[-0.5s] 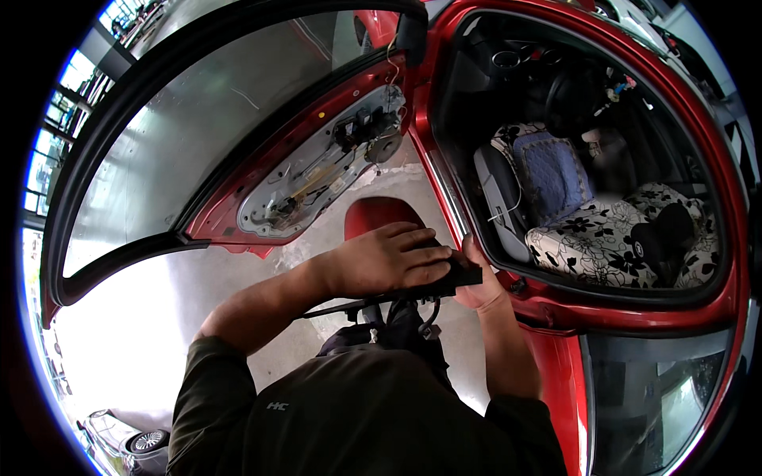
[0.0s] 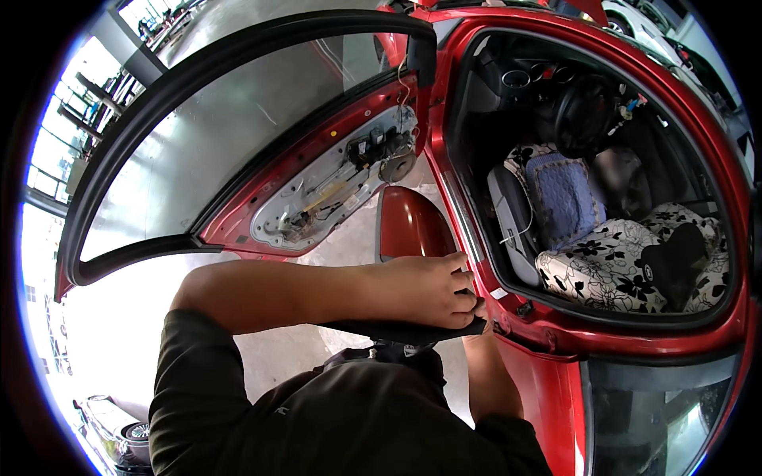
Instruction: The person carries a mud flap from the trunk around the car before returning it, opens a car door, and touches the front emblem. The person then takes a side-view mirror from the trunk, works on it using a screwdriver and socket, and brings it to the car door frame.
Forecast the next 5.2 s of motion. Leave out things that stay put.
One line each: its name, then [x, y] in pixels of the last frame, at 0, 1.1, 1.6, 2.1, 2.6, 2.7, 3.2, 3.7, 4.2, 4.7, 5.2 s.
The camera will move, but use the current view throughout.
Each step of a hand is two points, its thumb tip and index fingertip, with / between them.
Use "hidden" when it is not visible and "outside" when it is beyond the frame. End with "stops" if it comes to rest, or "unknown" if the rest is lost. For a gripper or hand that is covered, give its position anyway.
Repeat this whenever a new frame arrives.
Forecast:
red side-view mirror with black base: [414, 244] [457, 160] [426, 178] [429, 195] [460, 176] [455, 171] [438, 203] [390, 274] [374, 275] [420, 232] [423, 172]
left hand: [447, 308]/[463, 303] [448, 201]/[472, 209] [434, 219]/[457, 215] [437, 229]/[454, 201] [454, 228]/[457, 200] [450, 226]/[460, 204] [439, 223]/[449, 230] [383, 275]/[391, 286] [372, 276]/[378, 286] [425, 256]/[429, 253] [440, 201]/[448, 183]
right hand: [487, 290]/[445, 259] [529, 217]/[472, 187] [503, 221]/[456, 187] [473, 222]/[450, 189] [474, 238]/[461, 196] [478, 234]/[457, 201] [454, 237]/[446, 223] [435, 268]/[436, 270] [423, 258]/[425, 258] [455, 264]/[450, 270] [484, 229]/[477, 222]

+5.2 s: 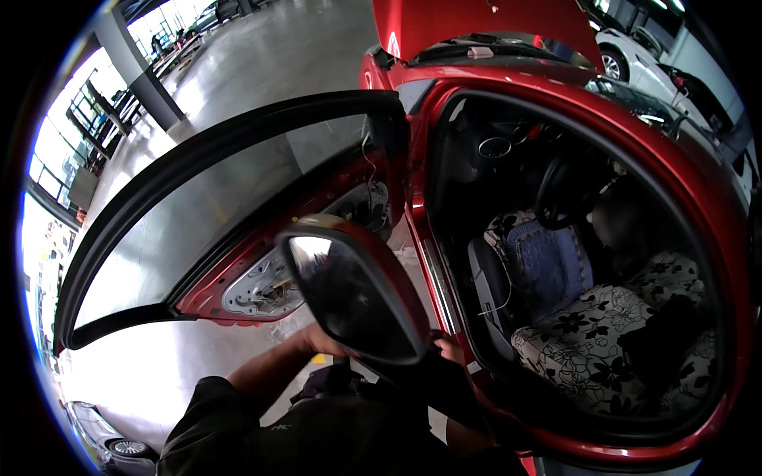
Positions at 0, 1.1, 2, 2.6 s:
red side-view mirror with black base: [363, 297] [219, 206] [260, 90] [262, 94]
small black corner trim cover: [391, 133] [388, 136] [387, 134] [406, 163]
left hand: [359, 355]/[371, 334] [196, 188]/[206, 146] [296, 97]/[257, 86] [291, 97]/[256, 87]
right hand: [435, 343]/[429, 335] [408, 120]/[385, 139] [411, 109]/[408, 116] [423, 130]/[419, 131]

